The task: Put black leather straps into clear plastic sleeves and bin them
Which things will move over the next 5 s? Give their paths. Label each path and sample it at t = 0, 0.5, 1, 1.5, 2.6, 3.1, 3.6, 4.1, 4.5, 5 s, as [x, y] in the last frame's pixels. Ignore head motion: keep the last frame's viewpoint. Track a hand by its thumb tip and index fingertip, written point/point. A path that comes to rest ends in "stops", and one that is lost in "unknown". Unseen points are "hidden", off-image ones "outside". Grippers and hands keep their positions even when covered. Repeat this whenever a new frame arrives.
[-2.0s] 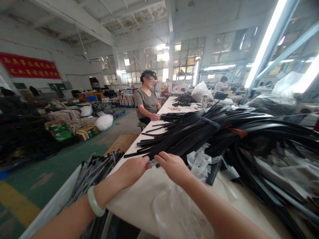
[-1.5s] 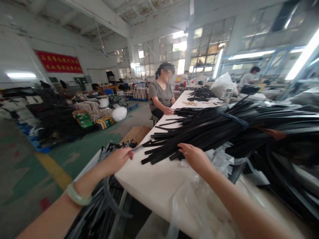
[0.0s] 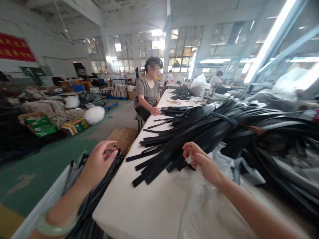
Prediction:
clear plastic sleeve: [192, 193] [187, 183] [177, 153] [184, 148] [153, 180] [153, 180] [149, 175] [150, 175] [164, 182] [169, 179]
black leather strap: hidden hidden hidden hidden [184, 147] [185, 148] [185, 149] [185, 149] [182, 153] [185, 158]
left hand: [117, 153]/[116, 146] [181, 150]/[180, 152] [168, 137]/[160, 148] [177, 144]/[176, 136] [168, 151]/[163, 153] [169, 153]/[168, 156] [172, 152]/[170, 149] [174, 151]/[171, 146] [183, 162]/[183, 150] [187, 165]/[183, 149]
right hand: [191, 157]/[185, 150] [183, 156]/[184, 151] [179, 159]/[179, 157] [186, 150]/[185, 160] [190, 148]/[190, 150] [188, 150]/[191, 151] [190, 150]/[191, 151] [192, 150]/[192, 153] [188, 156]/[190, 158] [189, 155]/[192, 158]

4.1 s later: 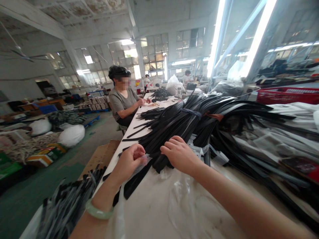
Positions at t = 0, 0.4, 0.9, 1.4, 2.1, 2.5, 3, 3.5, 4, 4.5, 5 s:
clear plastic sleeve: [122, 193] [140, 195] [145, 189] [140, 194] [144, 211] [141, 213] [136, 208] stops
black leather strap: [158, 153] [156, 158] [159, 163] [167, 155] [171, 157] [161, 167] [155, 161] stops
left hand: [147, 159]/[144, 154] [157, 167]/[157, 155] [161, 169]/[158, 154] [162, 170]/[159, 154] [168, 171]/[170, 181] [162, 161]/[163, 171] [157, 159]/[156, 167] stops
right hand: [164, 152]/[165, 155] [161, 159]/[164, 160] [163, 158]/[167, 160] [169, 150]/[171, 152] [177, 146]/[176, 150] [162, 157]/[159, 141] [174, 153]/[162, 134] [175, 153]/[164, 130] [176, 153]/[165, 153] [174, 153]/[173, 161] [175, 153]/[175, 161]

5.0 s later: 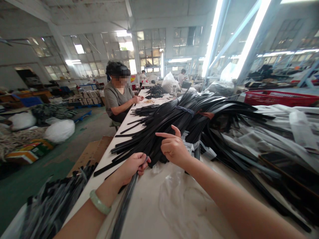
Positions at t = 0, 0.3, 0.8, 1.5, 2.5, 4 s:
clear plastic sleeve: [127, 200] [127, 201] [126, 203] [128, 205] [125, 211] [127, 220]
black leather strap: [149, 156] [148, 156] [147, 155] [156, 156] [155, 163] [149, 163]
left hand: [150, 154]/[149, 162] [149, 154]/[149, 162] [149, 154]/[148, 161] [154, 162]/[155, 172] [154, 161]/[162, 169] [151, 156]/[155, 165]
right hand: [167, 149]/[167, 156] [166, 149]/[167, 156] [166, 149]/[167, 155] [163, 131]/[165, 137] [163, 136]/[166, 138] [153, 147]/[152, 148]

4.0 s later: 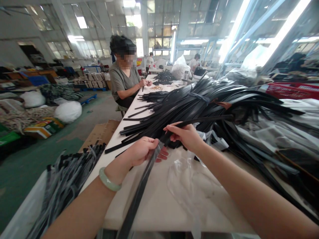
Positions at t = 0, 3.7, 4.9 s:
clear plastic sleeve: hidden outside [151, 167]
left hand: [162, 140]/[165, 148] [90, 210]/[91, 219] [157, 142]/[149, 143]
right hand: [165, 130]/[163, 132] [160, 146]/[155, 139] [166, 132]/[165, 136]

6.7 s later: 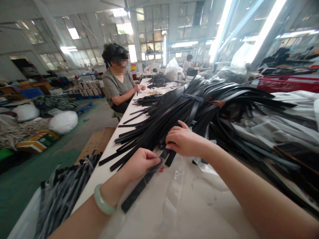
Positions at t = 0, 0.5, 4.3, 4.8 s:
right hand: [169, 147]/[170, 149] [173, 142]/[172, 144] [163, 136]/[163, 135] [166, 135]/[164, 135]

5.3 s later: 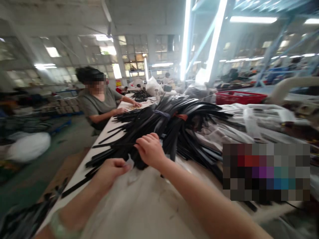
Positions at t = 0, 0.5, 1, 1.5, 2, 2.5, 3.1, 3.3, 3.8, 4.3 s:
clear plastic sleeve: hidden [106, 196] [109, 199] [107, 205] [110, 201] [111, 214] [119, 192] [113, 205] [114, 206] [112, 201]
black leather strap: [142, 144] [139, 146] [139, 147] [138, 148] [139, 149] [148, 142] [152, 133] [144, 147] [141, 156] [137, 146]

